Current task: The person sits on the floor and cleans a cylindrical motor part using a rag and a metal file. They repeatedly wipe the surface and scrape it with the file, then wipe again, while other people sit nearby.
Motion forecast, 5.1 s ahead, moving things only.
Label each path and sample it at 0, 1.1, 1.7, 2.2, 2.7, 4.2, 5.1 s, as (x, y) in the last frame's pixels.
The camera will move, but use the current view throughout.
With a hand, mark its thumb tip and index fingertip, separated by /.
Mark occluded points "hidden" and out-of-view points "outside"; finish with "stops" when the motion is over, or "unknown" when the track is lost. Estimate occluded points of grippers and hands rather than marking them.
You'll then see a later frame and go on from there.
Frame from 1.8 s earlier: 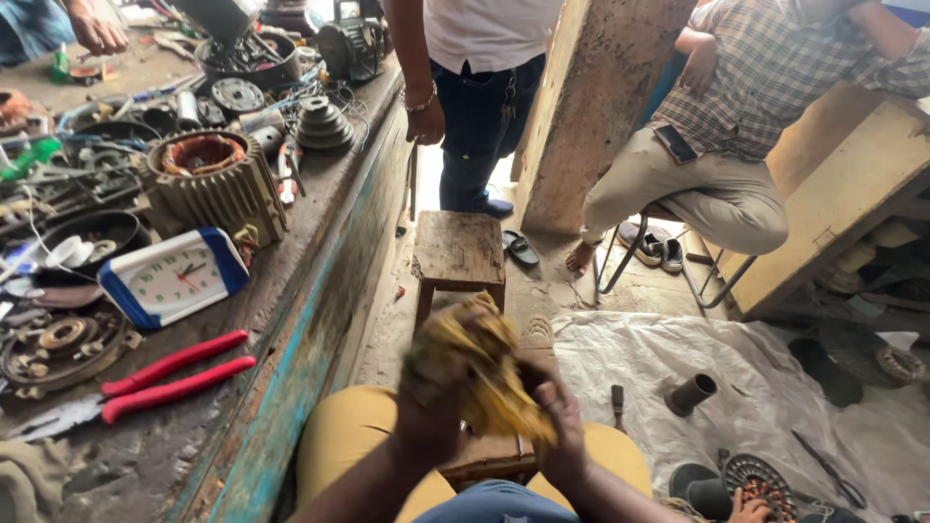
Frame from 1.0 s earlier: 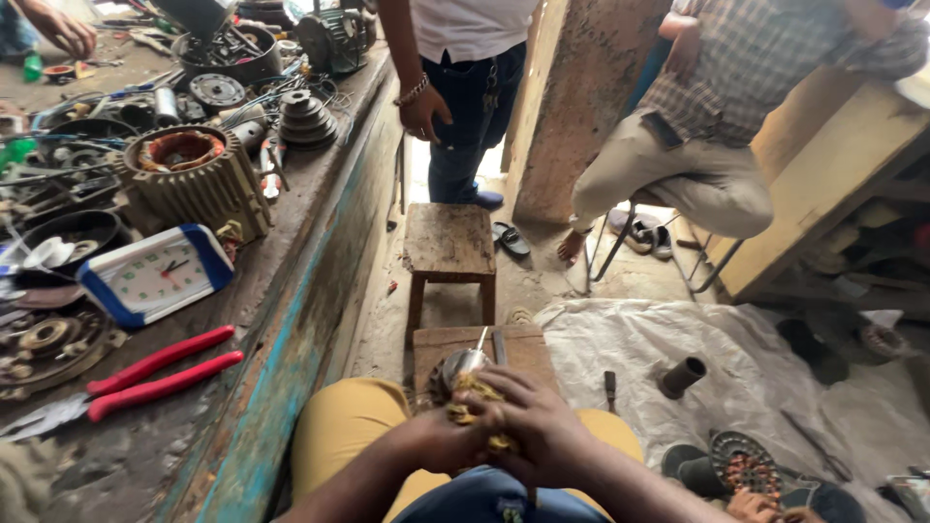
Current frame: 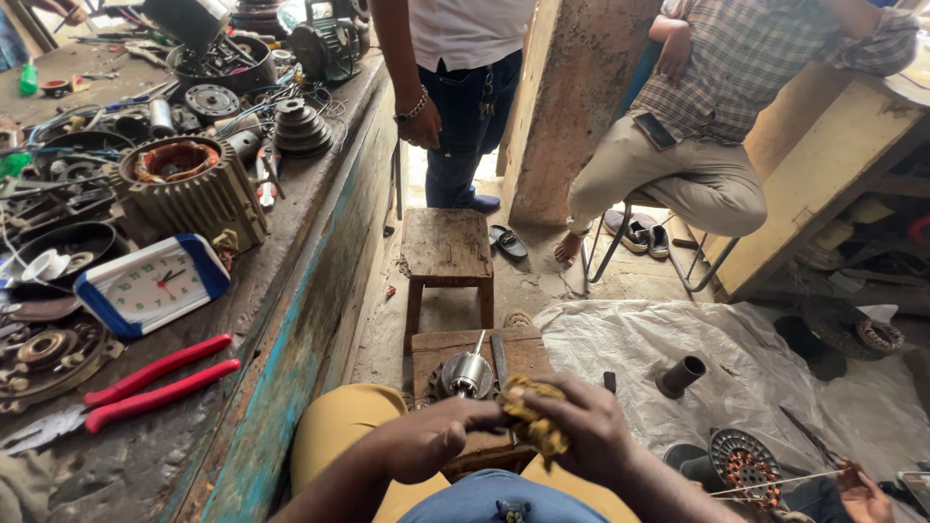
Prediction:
dirty yellow rag: (533, 414) (587, 389) (636, 386) (641, 386) (641, 395) (636, 402) (561, 431)
left hand: (455, 430)/(522, 424) (371, 326)/(448, 284) (423, 382)/(448, 309) (492, 399)/(475, 342) (474, 349)/(480, 328) (402, 489)/(263, 467) (553, 500)/(544, 432)
right hand: (528, 431)/(523, 393) (609, 373)/(586, 368) (654, 376)/(634, 363) (650, 379)/(634, 368) (655, 389)/(637, 376) (648, 398)/(632, 386) (565, 459)/(563, 401)

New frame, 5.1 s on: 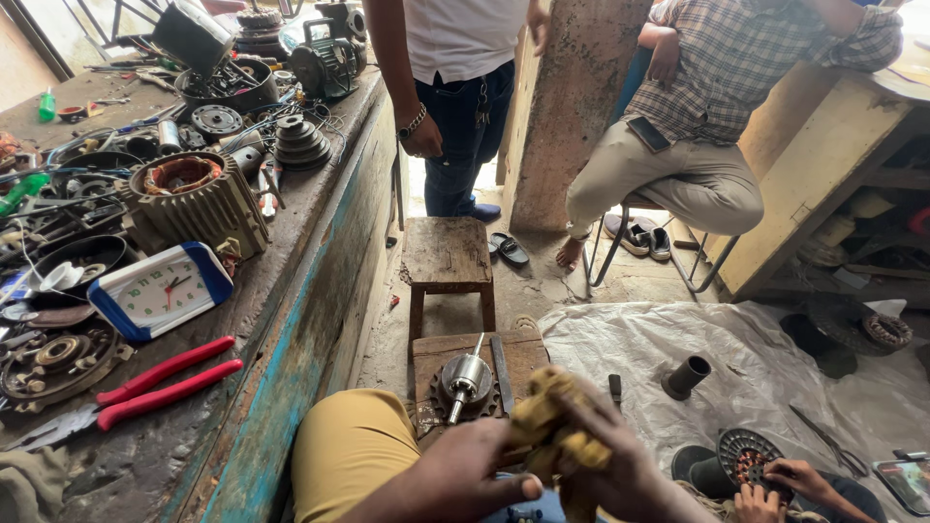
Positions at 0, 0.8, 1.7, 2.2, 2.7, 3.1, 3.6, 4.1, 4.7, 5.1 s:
dirty yellow rag: (555, 429) (550, 444) (532, 457) (568, 442) (577, 412) (525, 450) (518, 442) (541, 407) (514, 445) (519, 439)
left hand: (543, 492)/(539, 431) (473, 440)/(548, 453) (506, 493)/(538, 474) (487, 469)/(538, 438) (489, 466)/(545, 403) (501, 473)/(545, 404) (458, 394)/(516, 385) (456, 434)/(506, 357) (447, 389)/(514, 371) (448, 378)/(510, 370)
right hand: (560, 456)/(556, 399) (539, 463)/(524, 422) (531, 477)/(506, 428) (556, 456)/(548, 420) (587, 407)/(569, 412) (515, 485)/(501, 452) (517, 468)/(509, 436) (552, 399)/(533, 391) (508, 466)/(496, 448) (511, 454)/(505, 433)

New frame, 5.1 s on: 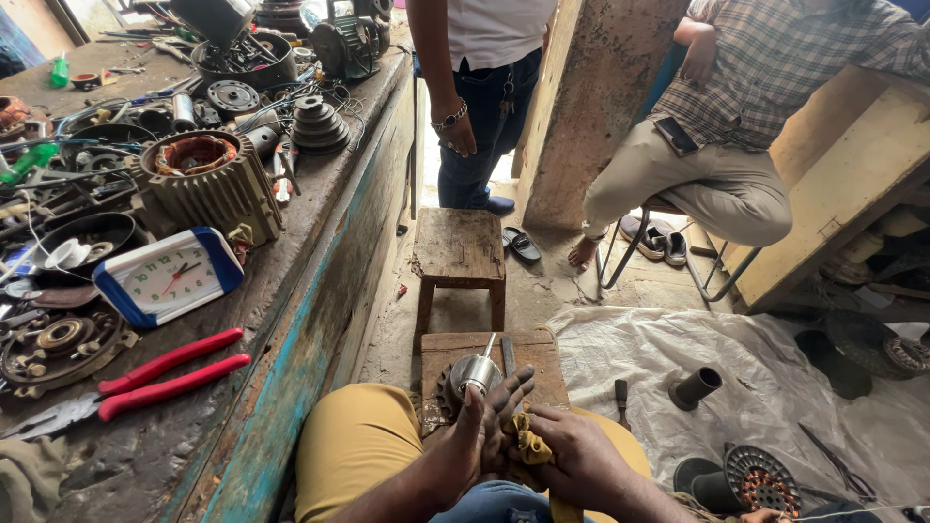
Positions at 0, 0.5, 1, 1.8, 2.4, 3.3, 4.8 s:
dirty yellow rag: (530, 443) (577, 402) (525, 436) (552, 387) (569, 401) (543, 421) (574, 409)
left hand: (465, 379)/(525, 371) (520, 441)/(485, 340) (542, 441)/(560, 366) (585, 500)/(580, 374) (575, 506)/(578, 376) (554, 491)/(564, 385) (460, 405)/(573, 373)
right hand: (522, 458)/(516, 435) (592, 386)/(564, 380) (500, 471)/(499, 465) (533, 430)/(522, 430) (584, 380)/(544, 376) (561, 467)/(546, 434) (556, 411)/(558, 418)

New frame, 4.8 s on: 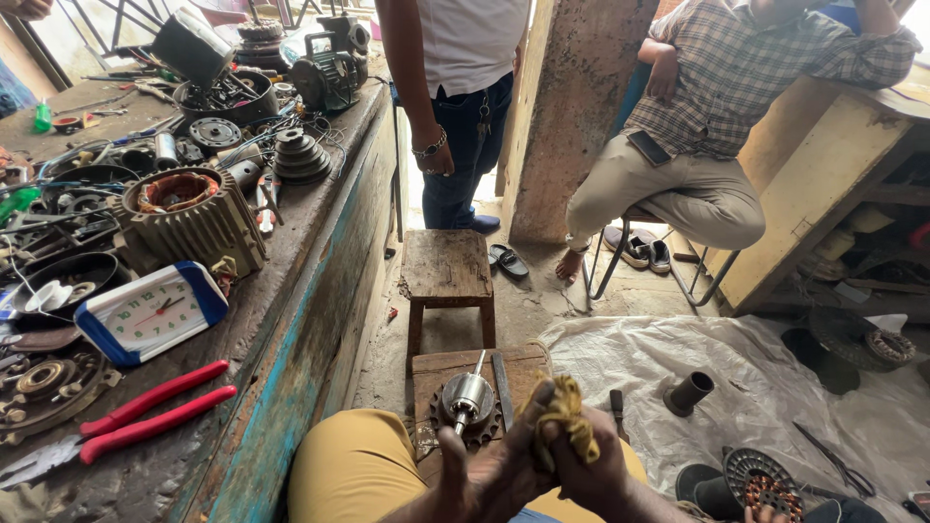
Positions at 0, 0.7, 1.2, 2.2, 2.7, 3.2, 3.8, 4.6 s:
dirty yellow rag: (564, 421) (524, 441) (539, 450) (537, 425) (528, 448) (570, 388) (525, 425) (503, 405)
left hand: (445, 424)/(557, 385) (469, 469)/(525, 368) (439, 392)/(512, 378) (436, 462)/(508, 373) (476, 401)/(469, 329) (494, 416)/(490, 375) (522, 451)/(521, 402) (482, 445)/(489, 373)
right hand: (546, 425)/(549, 432) (526, 472)/(529, 470) (526, 478)/(529, 461) (516, 455)/(506, 457) (547, 474)/(538, 448) (576, 420)/(578, 363) (551, 456)/(524, 370) (585, 389)/(540, 375)

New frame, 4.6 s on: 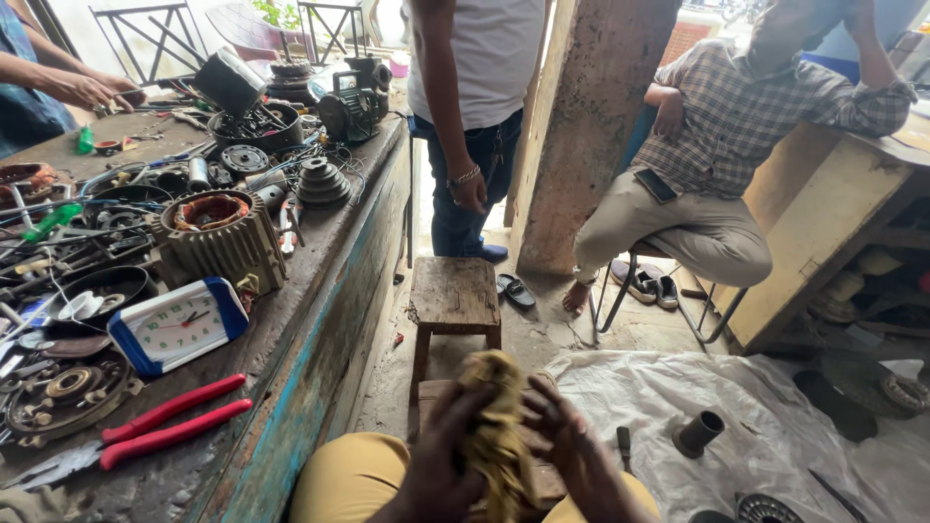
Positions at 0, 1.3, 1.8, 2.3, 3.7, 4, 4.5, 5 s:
dirty yellow rag: (497, 424) (445, 419) (446, 447) (432, 441) (459, 481) stops
left hand: (476, 463)/(484, 391) (406, 390)/(431, 397) (432, 419)/(429, 433) (425, 422)/(421, 413) (474, 451)/(453, 447) (473, 451)/(449, 444) (469, 450)/(459, 455) (473, 449)/(458, 451)
right hand: (578, 410)/(535, 396) (521, 459)/(505, 428) (531, 453)/(515, 435) (525, 448)/(515, 429) (499, 480)/(493, 429) (507, 473)/(505, 430) (517, 471)/(516, 434) (517, 480)/(518, 445)

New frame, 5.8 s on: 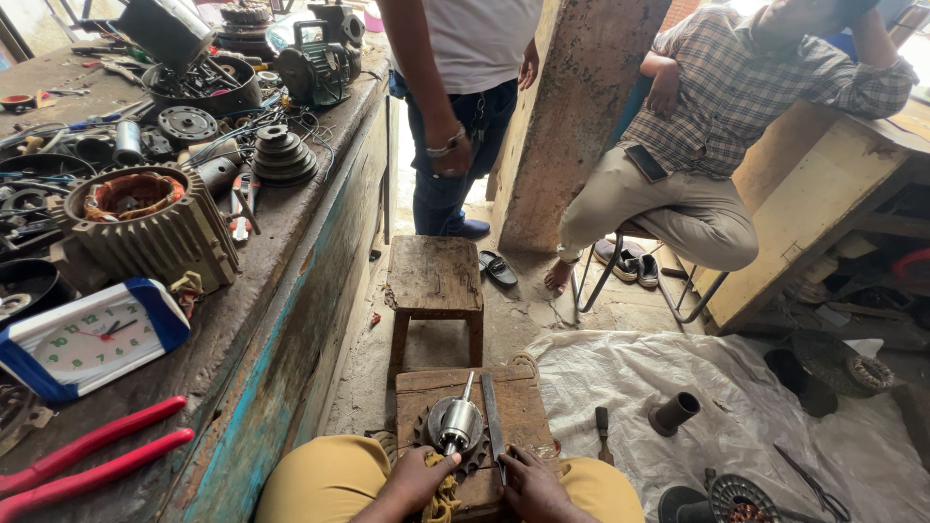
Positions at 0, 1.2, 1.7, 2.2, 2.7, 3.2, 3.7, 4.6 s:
dirty yellow rag: (440, 494) (442, 442) (495, 446) (506, 405) (447, 402) (449, 393) (460, 421) (533, 488)
left hand: (457, 458)/(435, 458) (434, 427)/(429, 421) (480, 452)/(466, 398) (458, 430)/(471, 459) (477, 453)/(470, 465) (480, 462)/(470, 467) (476, 473)/(476, 474) (466, 448)/(454, 465)
right hand: (503, 492)/(503, 453) (496, 460)/(502, 432) (513, 442)/(500, 435) (516, 437)/(515, 385) (454, 414)/(441, 401) (450, 406)/(442, 391) (465, 490)/(451, 445) (553, 479)/(543, 459)

